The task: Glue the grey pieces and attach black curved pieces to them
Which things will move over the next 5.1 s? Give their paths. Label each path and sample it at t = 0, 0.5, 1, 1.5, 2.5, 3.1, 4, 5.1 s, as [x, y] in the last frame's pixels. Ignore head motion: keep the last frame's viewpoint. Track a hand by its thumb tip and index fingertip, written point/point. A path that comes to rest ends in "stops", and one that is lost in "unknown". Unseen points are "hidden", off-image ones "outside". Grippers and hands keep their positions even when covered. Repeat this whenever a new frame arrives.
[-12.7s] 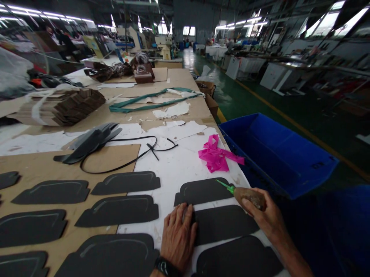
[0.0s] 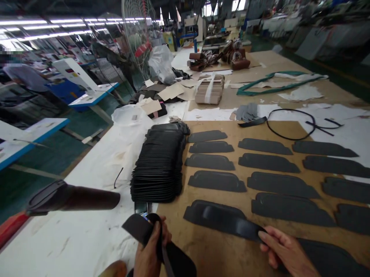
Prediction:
bunch of black curved pieces: [155, 240] [200, 254] [191, 241] [192, 241] [193, 238] [190, 232] [187, 232] [202, 222]
black curved piece: [232, 222] [222, 220] [220, 220] [219, 218] [218, 215] [216, 214] [216, 214] [221, 215]
left hand: [163, 224]/[163, 221] [207, 253]/[212, 234] [200, 232]/[208, 215] [196, 235]/[208, 215] [196, 234]/[207, 212] [193, 227]/[206, 208] [190, 224]/[200, 206] [196, 199]/[197, 195]
right hand: [257, 232]/[260, 241] [243, 224]/[245, 230] [239, 219]/[241, 225] [241, 218]/[243, 227] [240, 214]/[244, 224] [241, 213]/[245, 218] [237, 238]/[237, 219] [215, 231]/[219, 244]

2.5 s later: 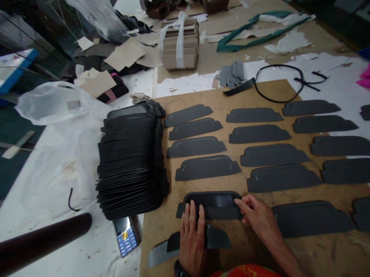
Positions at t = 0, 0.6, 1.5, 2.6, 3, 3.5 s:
bunch of black curved pieces: [191, 242] [187, 237] [182, 238] [198, 232] [197, 220] [182, 221]
left hand: [193, 233]/[202, 208] [189, 228]/[199, 203] [185, 227]/[193, 204] [185, 209]/[187, 198] [195, 209]/[197, 201] [192, 202]/[192, 205]
right hand: [237, 199]/[241, 209] [237, 198]/[242, 202] [236, 224]/[233, 204] [215, 236]/[220, 245] [219, 221]/[209, 219] [225, 211]/[215, 211]

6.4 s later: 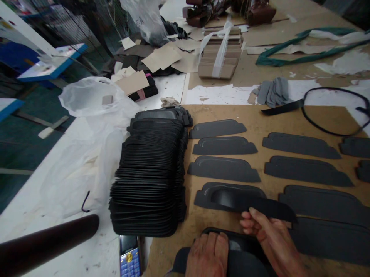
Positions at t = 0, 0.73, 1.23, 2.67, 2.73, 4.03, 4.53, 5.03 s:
bunch of black curved pieces: [214, 263] [229, 238] [226, 234] [222, 228] [222, 229] [218, 228] [219, 222] [220, 216]
black curved piece: [253, 204] [239, 199] [239, 199] [235, 195] [234, 195] [231, 191] [230, 188] [229, 186]
left hand: [217, 242]/[224, 240] [221, 220]/[223, 222] [218, 216]/[221, 218] [211, 216]/[221, 219] [210, 216]/[221, 219] [210, 214]/[217, 218] unknown
right hand: [250, 208]/[245, 215] [235, 200]/[231, 206] [233, 199]/[230, 207] [262, 200]/[262, 205] [261, 199]/[261, 203] [274, 200]/[274, 197] [298, 180]/[284, 173] unknown

